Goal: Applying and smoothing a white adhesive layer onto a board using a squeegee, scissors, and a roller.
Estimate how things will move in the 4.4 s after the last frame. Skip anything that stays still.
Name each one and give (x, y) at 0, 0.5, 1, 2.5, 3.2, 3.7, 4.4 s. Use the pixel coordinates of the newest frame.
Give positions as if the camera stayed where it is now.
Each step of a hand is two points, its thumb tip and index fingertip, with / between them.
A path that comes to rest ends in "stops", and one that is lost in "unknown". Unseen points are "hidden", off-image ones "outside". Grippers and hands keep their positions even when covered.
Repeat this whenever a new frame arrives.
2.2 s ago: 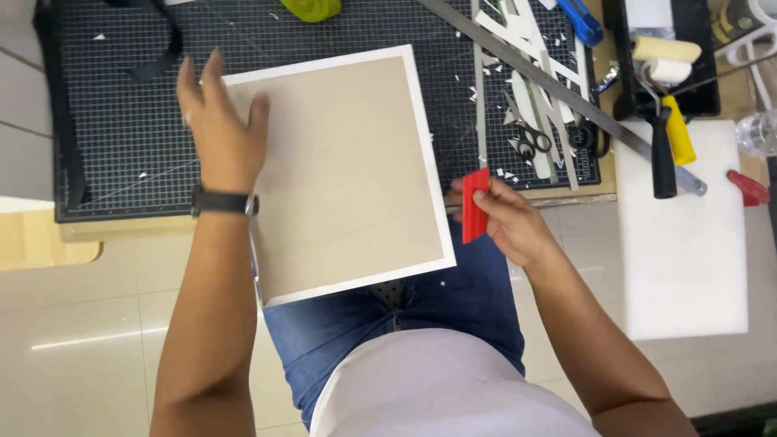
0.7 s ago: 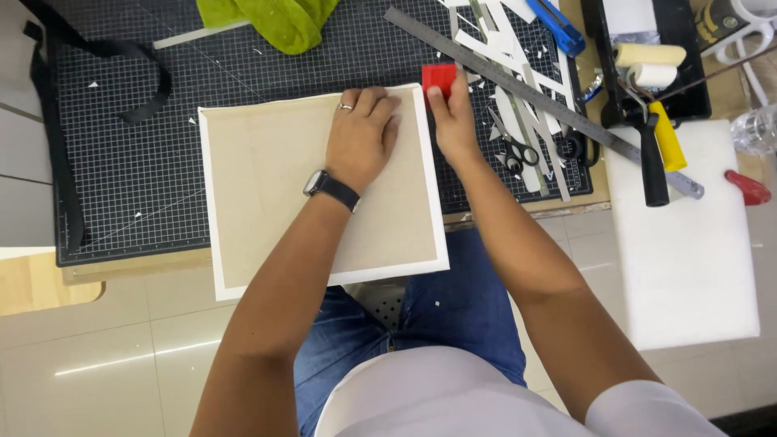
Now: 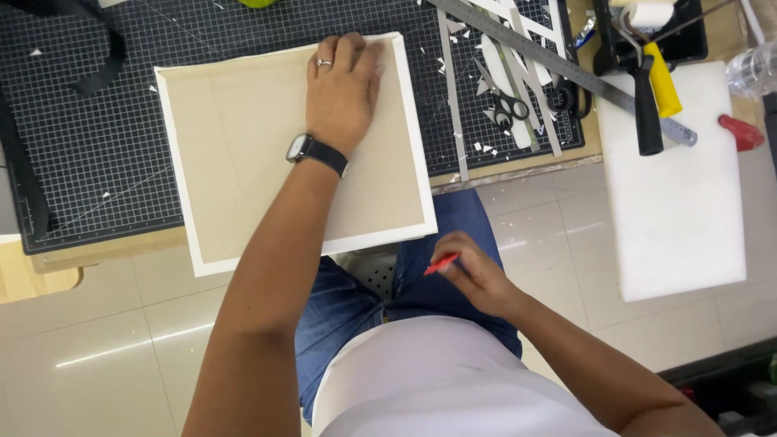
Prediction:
red squeegee: (441, 263) (440, 214) (448, 233) (454, 194) (442, 155) (451, 191) (440, 157)
right hand: (450, 256)/(439, 253) (442, 220)/(439, 211) (451, 241)/(446, 231) (447, 182)/(448, 178) (435, 145)/(442, 147) (442, 180)/(445, 179) (431, 144)/(437, 147)

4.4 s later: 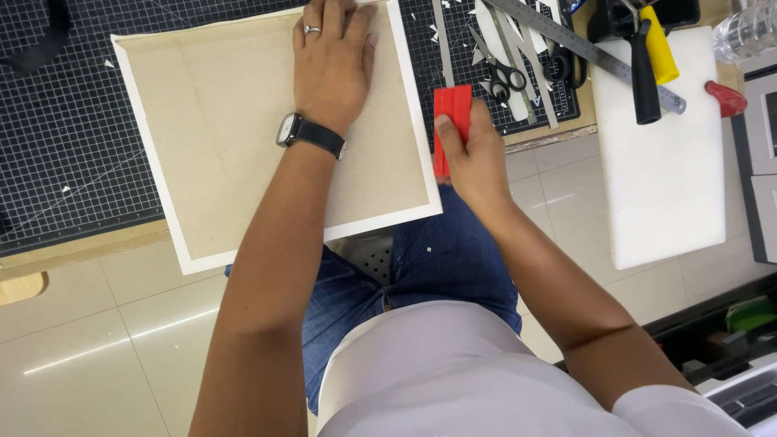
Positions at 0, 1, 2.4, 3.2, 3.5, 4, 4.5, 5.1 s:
red squeegee: (452, 130) outside (423, 9) (451, 125) (456, 143) (461, 188) (460, 182) (452, 46)
left hand: (369, 34)/(369, 9) (373, 37)/(371, 8) (380, 36)/(376, 4) (379, 33)/(374, 5) (378, 34)/(374, 6) (378, 33)/(372, 6) (379, 35)/(372, 10) (354, 259)/(352, 234)
right hand: (442, 117)/(446, 119) outside (418, 17)/(422, 10) (444, 135)/(447, 123) (448, 156)/(452, 145) (453, 192)/(459, 182) (454, 198)/(458, 190) (450, 25)/(442, 11)

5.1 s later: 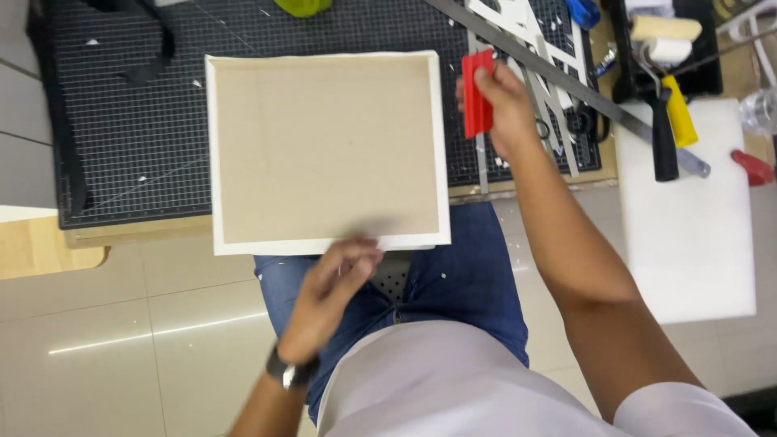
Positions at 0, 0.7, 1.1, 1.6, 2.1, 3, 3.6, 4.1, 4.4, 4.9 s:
red squeegee: (478, 92) (507, 200) (471, 175) (418, 48) (422, 58) (429, 146) (399, 49) (474, 213) (449, 95) (386, 9)
left hand: (368, 259)/(370, 239) (296, 219)/(197, 177) (370, 133)/(347, 83) (387, 77)/(367, 35) (387, 74)/(368, 31) (389, 74)/(368, 34) (388, 72)/(369, 32) (402, 65)/(368, 31) (416, 81)/(365, 32) (415, 86)/(366, 36)
right hand: (477, 75)/(472, 63) (509, 180)/(493, 165) (467, 182)/(467, 171) (417, 52)/(416, 47) (422, 60)/(418, 56) (447, 154)/(434, 136) (413, 60)/(402, 39) (485, 224)/(482, 209) (450, 104)/(451, 82) (409, 15)/outside

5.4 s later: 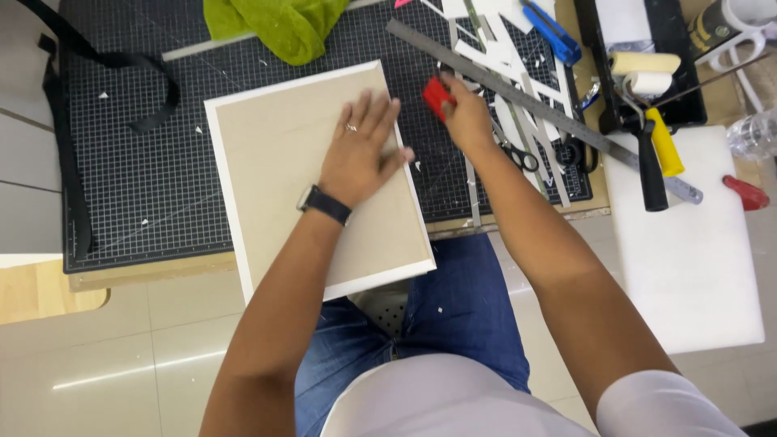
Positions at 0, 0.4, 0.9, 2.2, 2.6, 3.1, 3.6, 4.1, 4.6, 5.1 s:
red squeegee: (437, 97) (447, 110) stops
yellow-handled white roller: (656, 124) (656, 124) (656, 110) (509, 231) (473, 248) (494, 278) (486, 281) (429, 167) (406, 80) (412, 80)
left hand: (409, 146)/(395, 98) (432, 151)/(410, 100) (435, 149)/(415, 97) (432, 145)/(412, 98) (424, 139)/(412, 99) (420, 138)/(409, 99) (418, 134)/(409, 95) (366, 56)/(364, 27) outside/(374, 15) outside/(376, 8)
right hand: (446, 98)/(443, 66) (568, 81)/(582, 53) (660, 112)/(671, 105) (536, 270)/(537, 229) (496, 287)/(491, 253) (513, 306)/(505, 269) (511, 311)/(502, 274) (446, 191)/(445, 163) (423, 109)/(423, 85) (423, 107)/(425, 85)

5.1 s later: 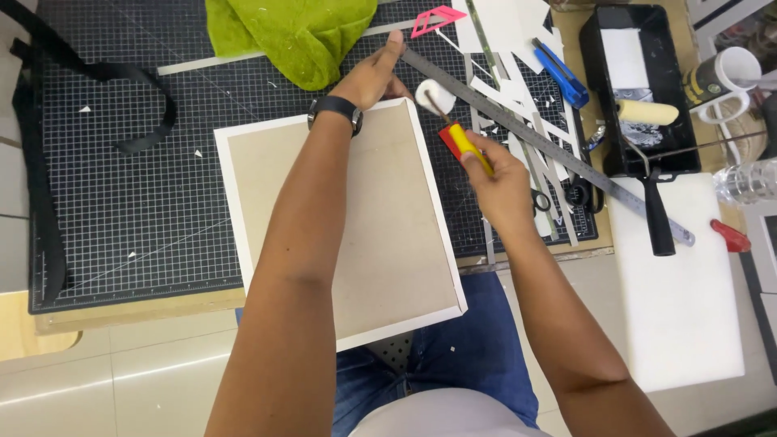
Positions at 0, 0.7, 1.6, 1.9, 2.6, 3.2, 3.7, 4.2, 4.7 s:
yellow-handled white roller: (456, 131) (461, 131) (451, 145) (481, 216) (495, 227) (481, 227) (495, 267) (693, 185) (664, 162)
left hand: (394, 35)/(405, 45) (399, 35)/(416, 56) (401, 39)/(417, 49) (399, 36)/(417, 47) (402, 38)/(422, 46) (477, 127)/(486, 99) (482, 148)/(491, 112) (477, 295)/(506, 245) (428, 317)/(465, 295)
right hand: (461, 156)/(461, 132) (468, 160)/(470, 133) (462, 180)/(466, 150) (495, 237)/(491, 207) (516, 259)/(511, 226) (507, 270)/(500, 235) (522, 309)/(513, 270) (693, 211)/(701, 190) (521, 171)/(531, 168)

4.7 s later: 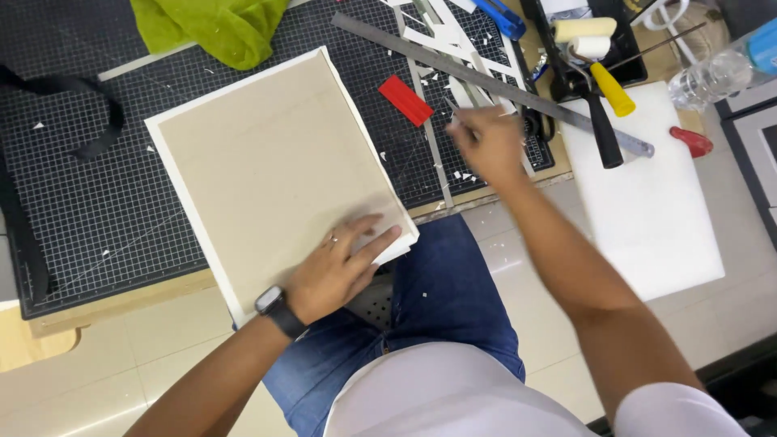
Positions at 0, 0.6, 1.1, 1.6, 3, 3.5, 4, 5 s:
beige board with white edges: (282, 182) (285, 183) (275, 184) (275, 184) (275, 184) (275, 184) (281, 184) (299, 227)
red squeegee: (406, 101) (388, 141) (306, 44) (330, 63) (367, 148) (366, 193) (433, 238) (354, 144)
left hand: (375, 262)/(398, 231) (317, 122)/(293, 83) (316, 116)/(297, 97) (316, 112)/(297, 93) (323, 130)/(357, 116) (318, 132)/(357, 116) (195, 124)/(144, 76) (333, 200)/(311, 159)
right hand: (453, 111)/(464, 106) (392, 157)/(396, 144) (339, 58)/(316, 44) (349, 82)/(341, 61) (388, 170)/(375, 166) (411, 202)/(379, 189) (443, 239)/(438, 227) (375, 154)/(360, 145)

